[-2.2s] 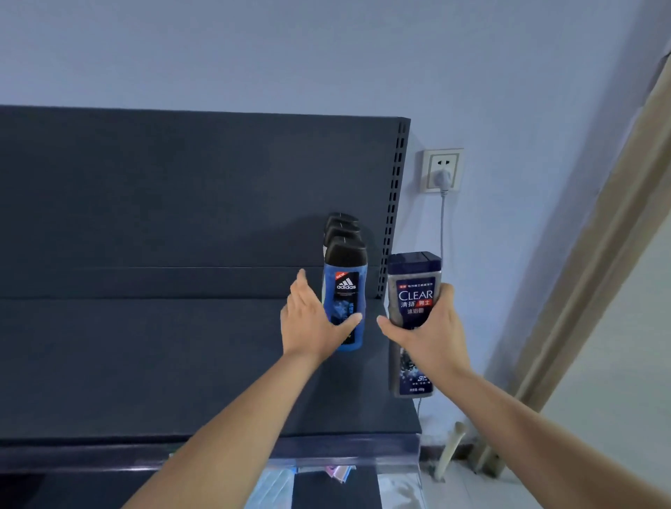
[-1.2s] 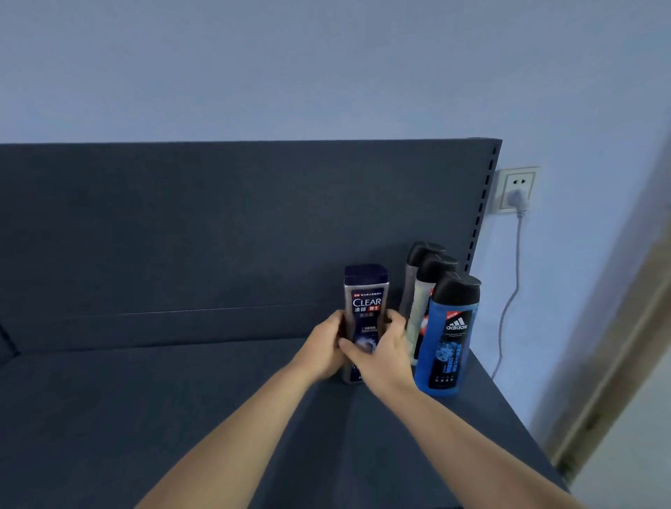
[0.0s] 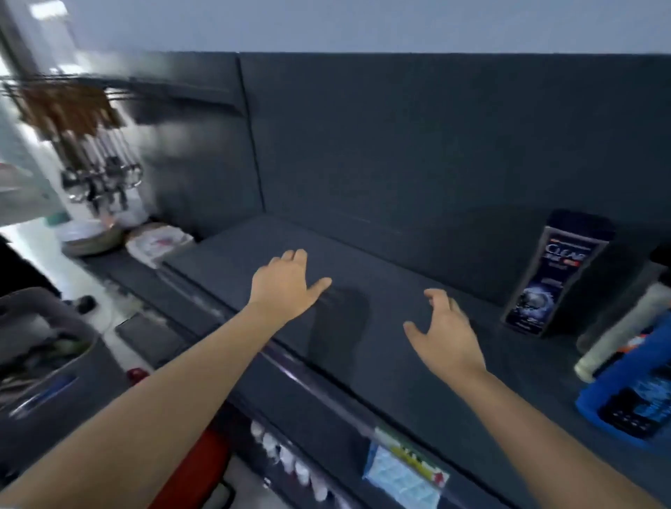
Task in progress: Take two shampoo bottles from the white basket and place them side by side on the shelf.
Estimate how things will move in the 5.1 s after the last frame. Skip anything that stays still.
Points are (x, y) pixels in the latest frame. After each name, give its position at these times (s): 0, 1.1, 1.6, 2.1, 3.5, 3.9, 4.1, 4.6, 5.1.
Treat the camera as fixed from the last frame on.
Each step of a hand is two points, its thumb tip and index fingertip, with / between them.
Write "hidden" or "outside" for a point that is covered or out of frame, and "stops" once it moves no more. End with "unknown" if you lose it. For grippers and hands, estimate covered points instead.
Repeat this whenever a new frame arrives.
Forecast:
navy and silver CLEAR bottle: hidden outside outside outside outside outside (109, 251) (327, 258) (416, 262)
navy and silver CLEAR bottle: hidden outside outside outside outside (24, 274) (155, 287) (405, 318) (530, 311)
left hand: (331, 275)/(304, 253) outside outside outside outside outside (113, 256)/(99, 239) (348, 280)/(332, 240) (442, 285)/(422, 244)
right hand: (408, 318)/(425, 288) outside outside outside outside outside/(33, 247) (146, 275)/(193, 262) (399, 303)/(462, 298) (502, 297)/(570, 302)

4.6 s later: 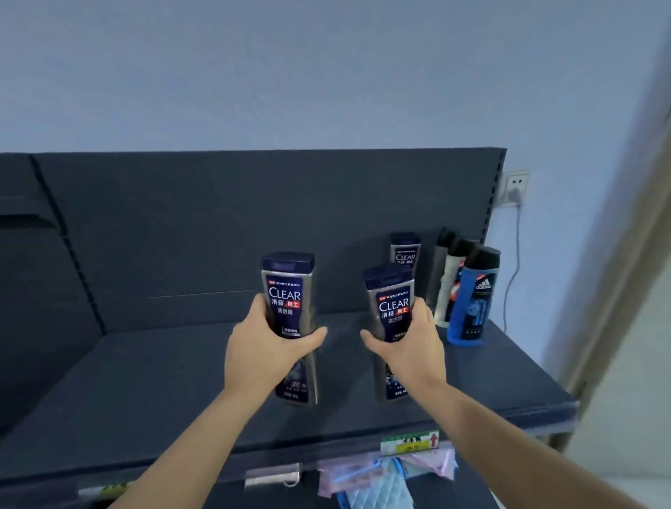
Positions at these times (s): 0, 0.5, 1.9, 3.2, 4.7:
navy and silver CLEAR bottle: (291, 327) (343, 299) (398, 309) (428, 296) (428, 296)
navy and silver CLEAR bottle: (393, 331) (424, 293) (427, 279) (421, 276) (421, 276)
left hand: (326, 333)/(290, 309) (370, 306)/(342, 285) (426, 313)/(392, 298) (413, 332)/(360, 314) unknown
right hand: (362, 331)/(395, 306) (395, 298)/(425, 284) (400, 304)/(415, 282) (431, 338)/(443, 320) unknown

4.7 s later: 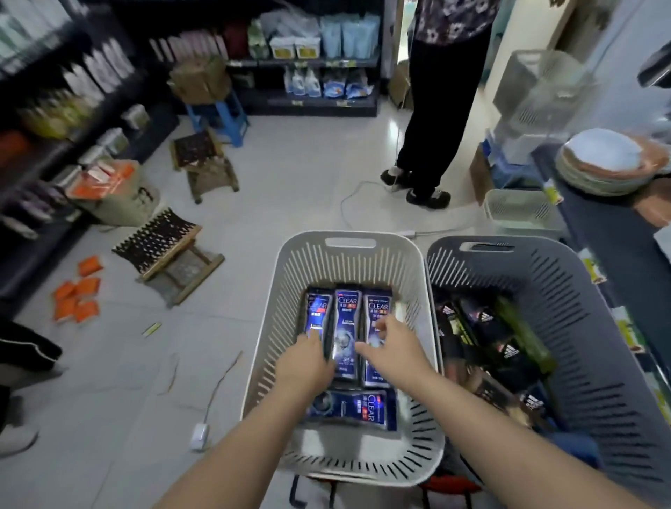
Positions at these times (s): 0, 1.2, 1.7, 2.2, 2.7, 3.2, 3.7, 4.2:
navy and silver CLEAR bottle: (346, 334) (345, 325) (314, 258) (659, 396) hidden hidden hidden hidden
navy CLEAR bottle with white sticker: (377, 336) (375, 336) (393, 288) outside hidden hidden hidden hidden
left hand: (337, 356)/(315, 337) (353, 329)/(343, 327) (341, 273)/(315, 243) outside/(668, 335) unknown
right hand: (354, 338)/(373, 327) (347, 332)/(391, 332) (363, 294)/(403, 274) outside unknown

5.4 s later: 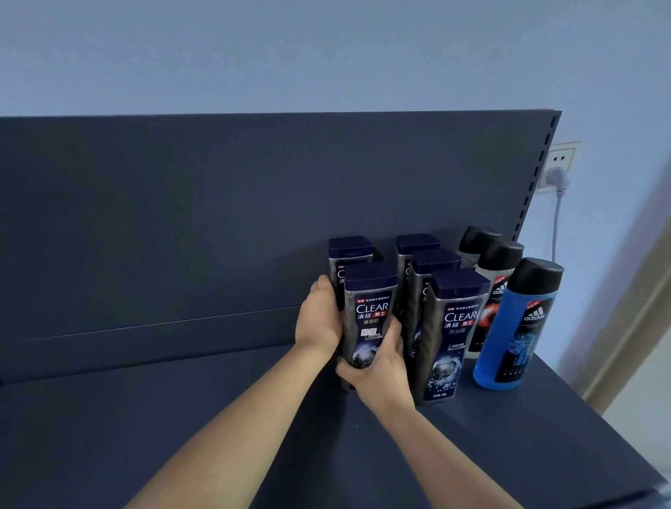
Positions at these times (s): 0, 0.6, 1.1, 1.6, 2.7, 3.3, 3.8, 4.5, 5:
navy and silver CLEAR bottle: (347, 283) (345, 280) (348, 276) (348, 264) stops
left hand: (342, 294)/(335, 290) (345, 313)/(339, 299) (345, 313)/(341, 302) (302, 340)/(273, 321) unknown
right hand: (338, 362)/(377, 312) (337, 352)/(381, 302) (338, 358)/(377, 311) (333, 378)/(393, 332) unknown

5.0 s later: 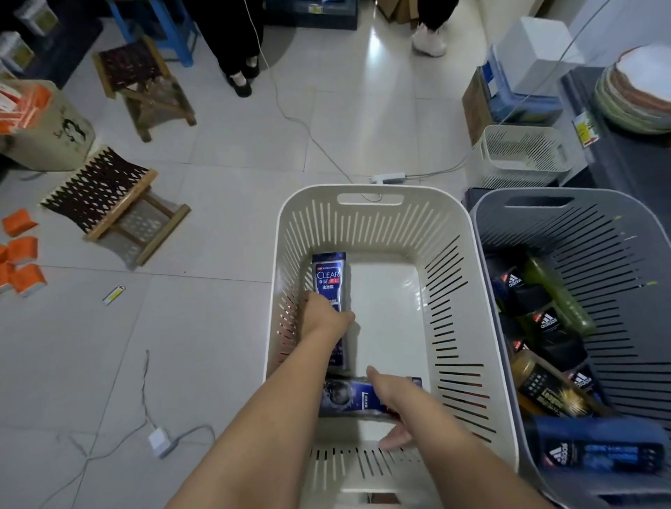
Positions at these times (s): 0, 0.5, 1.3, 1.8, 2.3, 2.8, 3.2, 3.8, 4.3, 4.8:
navy and silver CLEAR bottle: (330, 310) (341, 265) (499, 207) hidden hidden hidden hidden hidden hidden hidden
navy and silver CLEAR bottle: (367, 397) (363, 383) outside hidden hidden hidden hidden hidden hidden hidden
left hand: (350, 316)/(321, 302) (366, 278)/(331, 256) (560, 250)/(477, 119) unknown
right hand: (370, 370)/(388, 401) (346, 357)/(372, 377) outside unknown

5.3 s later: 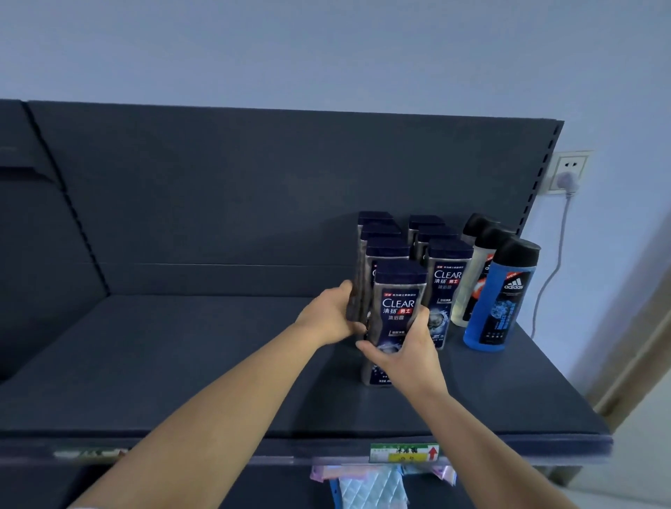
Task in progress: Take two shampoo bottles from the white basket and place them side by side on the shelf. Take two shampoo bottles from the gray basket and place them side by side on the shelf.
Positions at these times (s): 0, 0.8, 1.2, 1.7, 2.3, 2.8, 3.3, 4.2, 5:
navy and silver CLEAR bottle: (374, 278) (380, 302) hidden hidden hidden hidden hidden hidden hidden
navy and silver CLEAR bottle: (392, 323) (397, 357) hidden hidden hidden hidden hidden hidden hidden
left hand: (367, 324)/(359, 296) outside unknown
right hand: (358, 345)/(397, 311) outside/(112, 468) outside outside outside outside outside outside outside

